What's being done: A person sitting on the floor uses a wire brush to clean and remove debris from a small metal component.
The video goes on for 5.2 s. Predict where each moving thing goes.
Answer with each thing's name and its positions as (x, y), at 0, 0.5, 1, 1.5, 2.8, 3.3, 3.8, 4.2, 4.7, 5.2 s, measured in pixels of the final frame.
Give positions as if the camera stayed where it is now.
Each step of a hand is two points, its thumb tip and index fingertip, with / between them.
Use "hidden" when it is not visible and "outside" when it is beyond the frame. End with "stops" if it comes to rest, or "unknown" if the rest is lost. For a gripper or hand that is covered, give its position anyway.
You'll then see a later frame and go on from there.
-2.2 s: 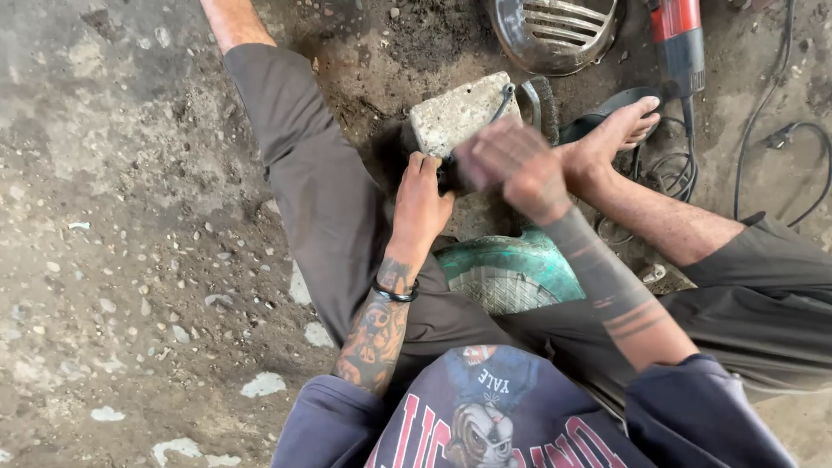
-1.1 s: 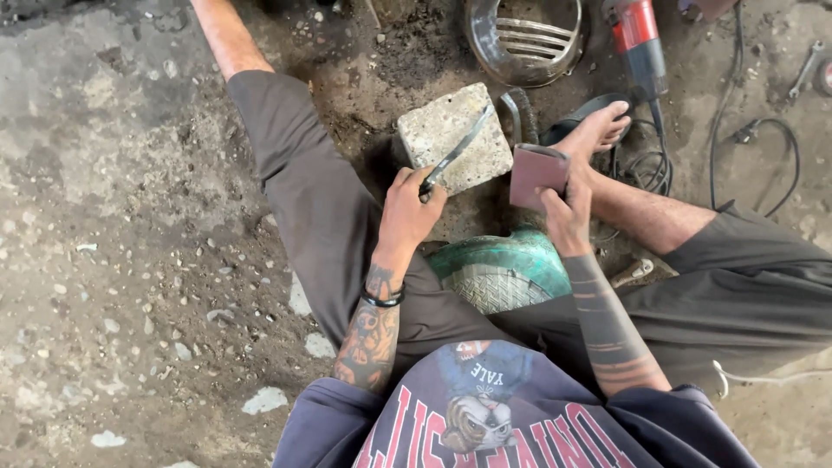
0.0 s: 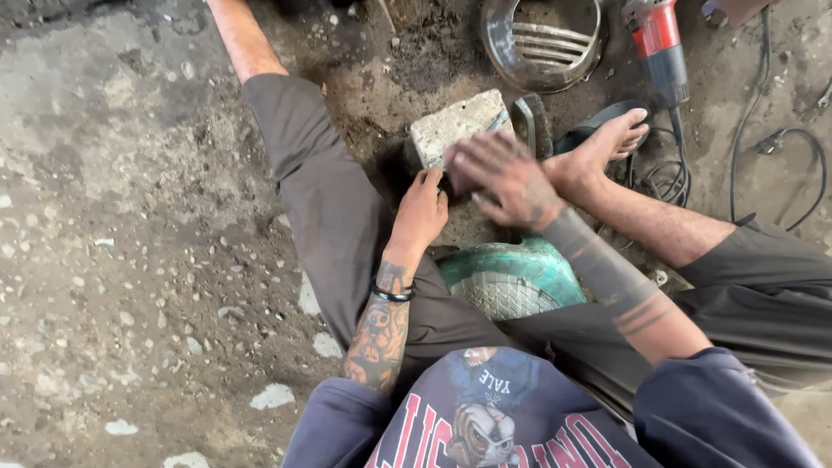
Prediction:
metal brake lever: (476, 140) (443, 165) (446, 174) (450, 172) (454, 173) (466, 156) (466, 156) (487, 134) (487, 135) (483, 141)
reddish-brown sandpaper sheet: (465, 169) (465, 156) (469, 150) (471, 149) (477, 147) (496, 131) (495, 123) (463, 162) (469, 163) (461, 171)
right hand: (466, 192)/(451, 154) (455, 187)/(447, 153) (461, 175)/(454, 141) (458, 164)/(458, 135) (465, 166)/(467, 133) (486, 155)/(493, 119) (489, 144)/(498, 108) (457, 191)/(458, 155) (463, 193)/(463, 154) (457, 199)/(458, 163)

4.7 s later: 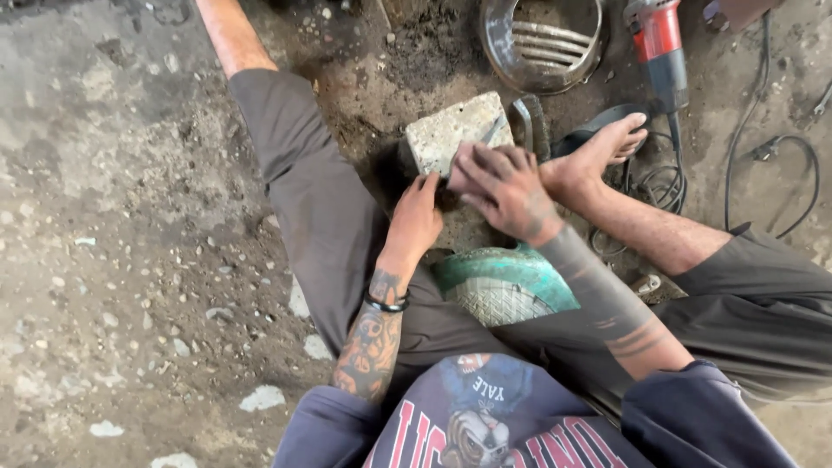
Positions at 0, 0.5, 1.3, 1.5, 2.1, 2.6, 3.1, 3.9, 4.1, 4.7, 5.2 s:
metal brake lever: (484, 139) (479, 144) (452, 176) (458, 169) (488, 137) (458, 169) (472, 159) (502, 160) (501, 157) (492, 156) (462, 184)
reddish-brown sandpaper sheet: (465, 169) (457, 177) (473, 156) (485, 143) (467, 168) (482, 147) (548, 174) (493, 186) (485, 188) (474, 182) (487, 177)
left hand: (434, 203)/(438, 177) (432, 203)/(436, 175) (434, 198)/(438, 181) (434, 197)/(438, 181) (437, 200)/(439, 182) (435, 197)/(439, 183) (447, 196)/(444, 185) (463, 192)/(458, 179) (457, 190)/(454, 180) (444, 192)/(444, 192) (448, 196)/(445, 197)
right hand: (459, 199)/(459, 160) (452, 205)/(454, 169) (468, 182)/(468, 142) (473, 162)/(480, 125) (456, 196)/(455, 157) (472, 170)/(475, 135) (563, 161)/(562, 141) (486, 209)/(501, 171) (478, 208)/(490, 172) (468, 209)/(472, 178) (475, 203)/(483, 172)

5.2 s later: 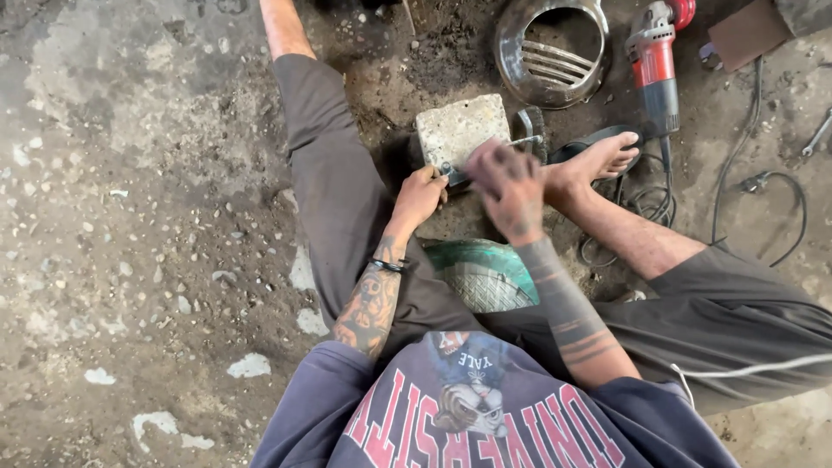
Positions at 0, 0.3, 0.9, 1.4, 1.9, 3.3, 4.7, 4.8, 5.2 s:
metal brake lever: (460, 170) (478, 158) (473, 162) (455, 145) (467, 158) (404, 185) (451, 228) (452, 222) (474, 217)
reddish-brown sandpaper sheet: (482, 162) (475, 177) (563, 149) (501, 170) (503, 162) (480, 196) (485, 181) (475, 169) (449, 135)
left hand: (446, 179)/(444, 182) (443, 178)/(444, 183) (441, 176)/(442, 179) (413, 144)/(413, 131) (445, 162)/(458, 146) (378, 145)/(385, 133) (469, 165)/(473, 167) (457, 161)/(464, 162) (435, 127)/(434, 137)
right hand: (469, 187)/(479, 156) (463, 198)/(464, 170) (558, 157)/(575, 135) (491, 182)/(512, 151) (494, 179)/(508, 151) (476, 212)/(475, 185) (537, 190)/(494, 175) (454, 227)/(445, 208) (482, 245)/(481, 245)

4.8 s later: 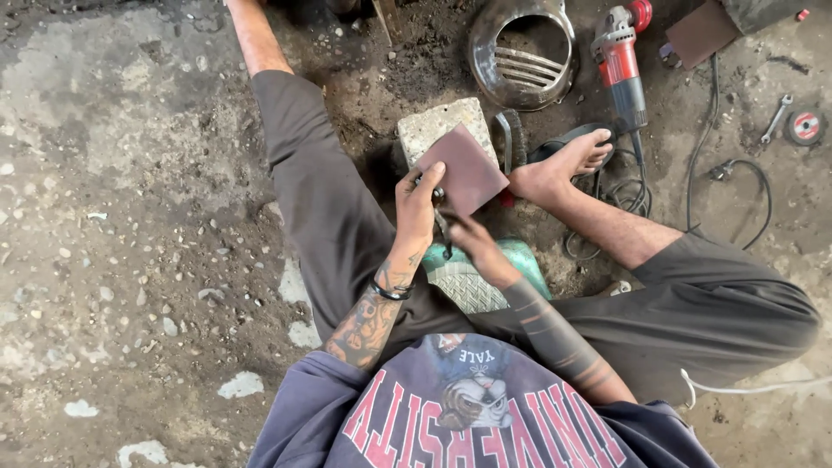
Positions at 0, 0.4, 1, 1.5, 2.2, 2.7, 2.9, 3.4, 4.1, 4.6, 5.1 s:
metal brake lever: (442, 224) (463, 218) (466, 179) (469, 177) (478, 163) (465, 176) (478, 160) (478, 162) (475, 174) (505, 137) (510, 143)
reddish-brown sandpaper sheet: (462, 170) (434, 140) (446, 139) (450, 138) (460, 143) (460, 143) (460, 143) (460, 143) (455, 143) (458, 157) (451, 180)
left hand: (443, 163)/(450, 164) (420, 133)/(419, 142) (433, 143)/(411, 139) (426, 171)/(437, 123) (453, 181)/(438, 132) (451, 180)/(438, 133) (455, 179)/(438, 133) (457, 177)/(442, 133) (456, 181)/(433, 128) (448, 169)/(445, 146) (443, 185)/(429, 164)
right hand: (445, 228)/(434, 211) (473, 245)/(471, 246) (475, 211)/(480, 180) (478, 209)/(477, 178) (479, 201)/(477, 173) (476, 206)/(468, 180) (486, 194)/(478, 167) (485, 193)/(478, 169) (480, 207)/(480, 195) (485, 161)/(496, 165) (484, 174)/(502, 173)

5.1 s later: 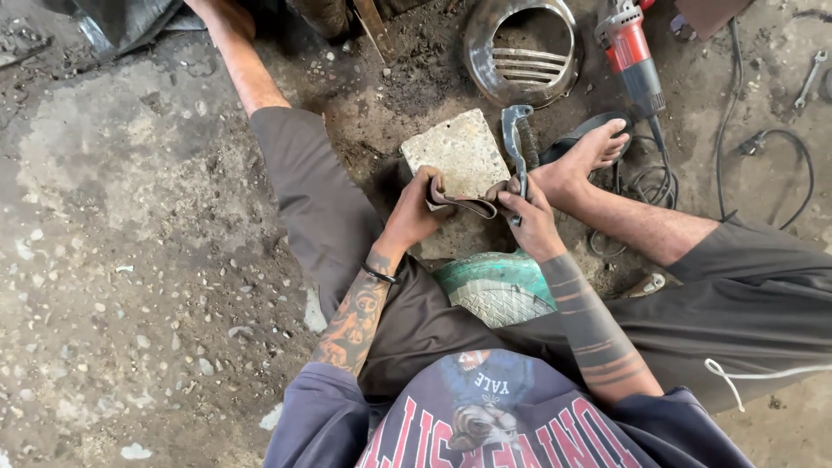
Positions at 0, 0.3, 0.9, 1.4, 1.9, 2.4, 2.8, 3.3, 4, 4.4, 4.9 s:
metal brake lever: (519, 159) (479, 169) (615, 120) (492, 120) (519, 127) (518, 130) (489, 180) (490, 173) (494, 176) (473, 202) (488, 195)
reddish-brown sandpaper sheet: (462, 203) (461, 217) (446, 162) (451, 160) (462, 161) stops
dark gray backing pad: hidden (459, 203) (543, 141) (527, 142) stops
left hand: (454, 208)/(436, 190) (445, 200)/(440, 199) (443, 180)/(401, 166) (458, 178)/(405, 178) (461, 183)/(413, 144) (464, 186)/(444, 150) (463, 190)/(443, 150) (459, 195)/(441, 148) (447, 198)/(444, 147) stops
right hand: (495, 193)/(514, 190) (460, 233)/(481, 204) (551, 146)/(589, 155) (469, 165)/(498, 149) (491, 163)/(514, 165) (520, 160)/(522, 167) (503, 202)/(512, 171) (519, 202)/(505, 174) (525, 204)/(502, 178) (509, 221)/(482, 201) (503, 206)/(498, 197)

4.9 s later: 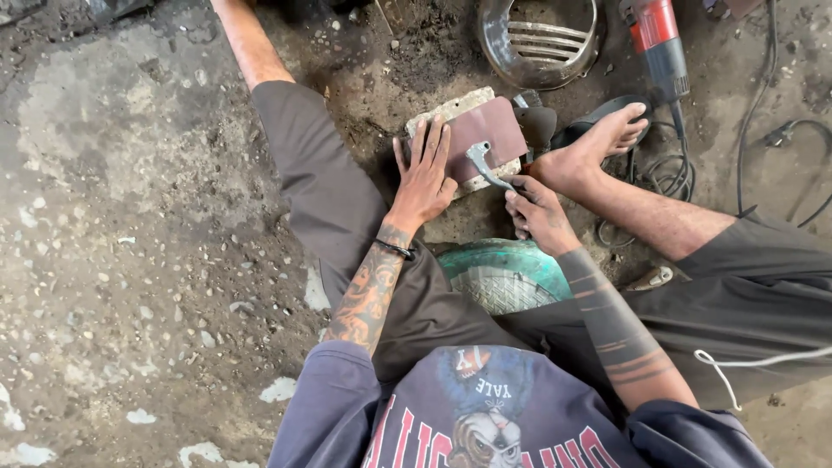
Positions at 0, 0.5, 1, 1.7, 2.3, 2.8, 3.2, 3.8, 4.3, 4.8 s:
metal brake lever: (494, 179) (494, 181) (494, 172) (484, 156) (492, 169) (478, 141) (481, 144) (482, 172) stops
left hand: (447, 184)/(449, 127) (448, 184)/(458, 135) (467, 193)/(479, 148) (460, 176)/(453, 132) (455, 171)/(441, 127) (452, 167)/(441, 124) (455, 170)/(441, 126) (457, 171)/(443, 126) (453, 170)/(442, 127) (442, 172)/(443, 126)
right hand: (509, 191)/(504, 182) (497, 193)/(487, 201) (498, 226)/(488, 185) (490, 208)/(485, 168) (498, 219)/(493, 183) (486, 193)/(481, 152) (488, 202)/(483, 160) (489, 226)/(483, 188) (496, 220)/(489, 186) (496, 217)/(483, 184)

